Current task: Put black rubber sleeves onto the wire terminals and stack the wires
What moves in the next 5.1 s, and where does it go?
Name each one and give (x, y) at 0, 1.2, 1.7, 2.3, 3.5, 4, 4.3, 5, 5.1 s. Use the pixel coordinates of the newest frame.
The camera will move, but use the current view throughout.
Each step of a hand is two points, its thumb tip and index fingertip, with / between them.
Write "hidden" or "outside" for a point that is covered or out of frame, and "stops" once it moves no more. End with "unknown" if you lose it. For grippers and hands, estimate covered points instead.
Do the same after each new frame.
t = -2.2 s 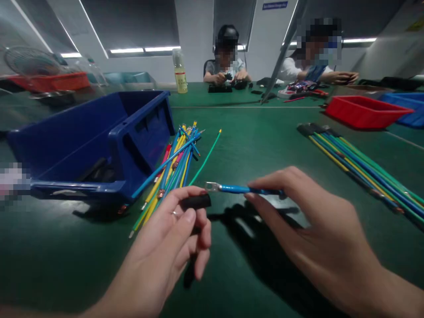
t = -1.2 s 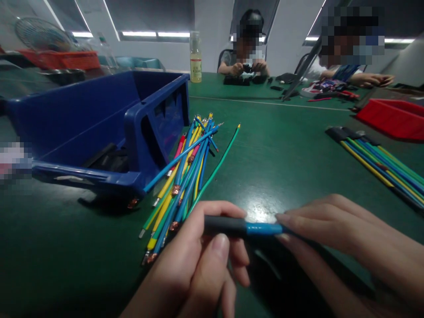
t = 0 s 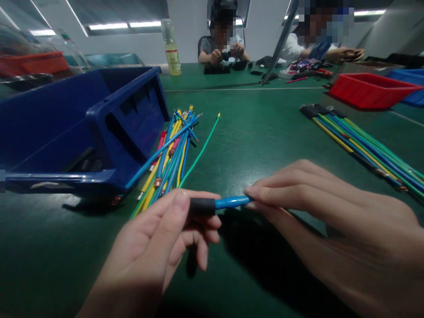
long blue wire with terminal: (245, 201) (262, 218) (261, 217) (257, 219) (259, 159) (273, 147) (292, 136) (313, 128) (315, 128)
black rubber sleeve: (199, 207) (228, 214) (234, 217) (235, 219) (235, 151) (237, 140) (258, 123) (288, 112) (293, 111)
green and yellow wire: (202, 150) (202, 150) (202, 150) (202, 150) (202, 150) (198, 159) (206, 170) (210, 175) (209, 175)
left hand: (200, 188)/(215, 201) (225, 208)/(216, 225) (224, 209)/(215, 235) (220, 212)/(212, 242) (179, 223)/(205, 220) (192, 215)/(202, 190) (197, 229)/(208, 199) (201, 237)/(211, 204) (202, 237)/(211, 204)
right hand: (261, 199)/(254, 210) (247, 220)/(232, 206) (254, 209)/(245, 212) (253, 214)/(239, 216) (277, 166)/(262, 166) (301, 156)/(302, 151) (319, 148)/(325, 149) (333, 141)/(329, 134) (336, 140)/(330, 134)

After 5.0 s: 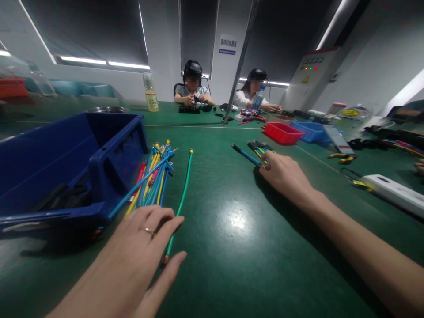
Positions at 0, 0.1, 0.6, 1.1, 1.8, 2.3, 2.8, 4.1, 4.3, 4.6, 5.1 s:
black rubber sleeve: (237, 148) (240, 147) (251, 147) (250, 147) hidden hidden hidden hidden hidden hidden hidden
green and yellow wire: (183, 199) (183, 198) (186, 200) (190, 205) (189, 201) (190, 213) (198, 207) (200, 194) (201, 198) (193, 208) (197, 213)
left hand: (177, 254)/(185, 222) (177, 254)/(185, 222) (180, 265)/(189, 232) (180, 264)/(193, 243) (186, 260)/(201, 252) (195, 316)/(200, 280) outside/(203, 294) (103, 183)/(113, 182) unknown
right hand: (263, 167)/(262, 162) (264, 167)/(262, 163) (264, 166)/(265, 166) (265, 165)/(270, 166) (231, 182)/(231, 185) (189, 194)/(177, 193) (192, 194)/(192, 189) (213, 202)/(195, 201) (203, 209)/(194, 204) (205, 215)/(180, 208) (201, 219)/(185, 215)

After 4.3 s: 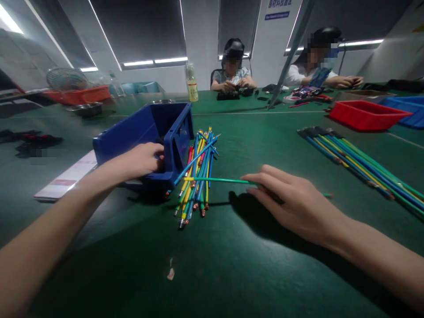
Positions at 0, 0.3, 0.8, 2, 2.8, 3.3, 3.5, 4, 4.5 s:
green and yellow wire: (248, 182) (241, 190) (244, 195) (261, 184) (276, 184) (272, 189) (267, 198) (270, 190) (266, 193)
black rubber sleeve: hidden hidden hidden hidden (211, 182) (211, 180) (218, 195) (222, 189) (227, 192)
right hand: (254, 191)/(243, 185) (256, 196)/(232, 186) (252, 199)/(235, 194) (262, 191)/(258, 188) (274, 185)/(273, 184) (270, 192)/(268, 189) (267, 199)/(263, 197) (270, 194)/(266, 189) (268, 195)/(263, 190)

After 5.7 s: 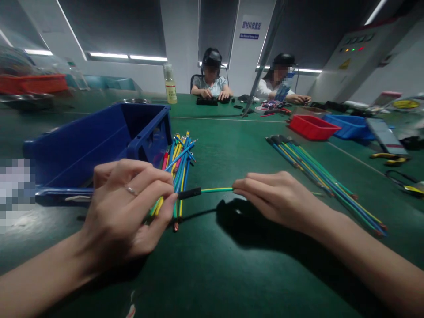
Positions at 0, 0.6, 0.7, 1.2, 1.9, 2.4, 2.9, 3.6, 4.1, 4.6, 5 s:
green and yellow wire: (232, 189) (238, 184) (240, 176) (265, 163) (285, 157) (283, 153) (287, 160) (298, 181) stops
black rubber sleeve: (189, 193) (198, 179) (207, 166) (238, 146) (270, 140) (270, 141) (268, 142) (265, 144) stops
short blue wire with ring terminal: hidden hidden hidden hidden hidden hidden hidden hidden (200, 188) (206, 194) (204, 202)
left hand: (168, 196)/(172, 198) (168, 192)/(174, 183) (168, 194)/(178, 184) (189, 227)/(202, 222) (189, 225)/(204, 220) (190, 227)/(205, 219) (192, 224)/(205, 213) (183, 211)/(185, 172) unknown
right hand: (241, 194)/(234, 191) (244, 187)/(243, 189) (247, 179)/(247, 181) (267, 162)/(266, 164) (290, 157)/(293, 161) (286, 158)/(282, 158) (276, 162)/(277, 154) (189, 222)/(179, 187) (201, 210)/(201, 211) (218, 198)/(202, 195) (207, 204)/(201, 204)

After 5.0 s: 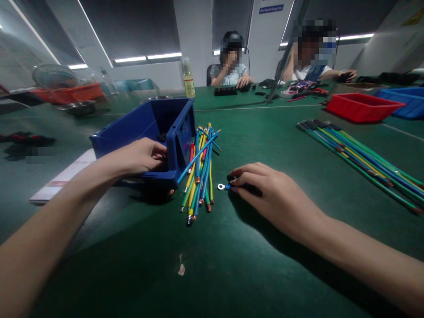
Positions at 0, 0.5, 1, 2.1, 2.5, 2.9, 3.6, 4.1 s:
short blue wire with ring terminal: (235, 187) (234, 182) (239, 184) (253, 186) (257, 169) (244, 179) hidden hidden
left hand: (167, 167)/(172, 168) (166, 159)/(176, 154) (168, 130)/(169, 122) (215, 188)/(233, 173) (215, 196)/(234, 178) (214, 190)/(231, 171) (222, 202)/(234, 177) (222, 192)/(224, 188)
right hand: (238, 189)/(232, 190) (237, 186)/(231, 184) (240, 187)/(232, 185) (237, 195)/(241, 197) (255, 172)/(250, 180) (250, 182)/(246, 188) (241, 186)/(236, 183) (239, 192)/(240, 190)

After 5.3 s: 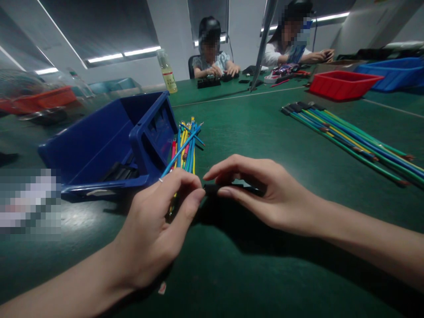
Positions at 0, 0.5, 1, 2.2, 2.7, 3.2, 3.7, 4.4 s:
short blue wire with ring terminal: hidden hidden hidden hidden hidden (234, 162) (249, 143) hidden
black rubber sleeve: (212, 189) (211, 192) (210, 191) (208, 184) (210, 174) (209, 174) (228, 142) (285, 115)
left hand: (200, 196)/(203, 196) (196, 198)/(200, 202) (198, 205)/(200, 205) (188, 188)/(188, 202) (182, 181)/(185, 192) (185, 179)/(187, 197) (189, 179)/(196, 175) (205, 198)/(214, 191)
right hand: (220, 193)/(208, 184) (219, 194)/(210, 192) (220, 198)/(207, 197) (224, 191)/(214, 180) (236, 170)/(217, 165) (235, 170)/(215, 163) (253, 139)/(248, 152) (310, 118)/(300, 120)

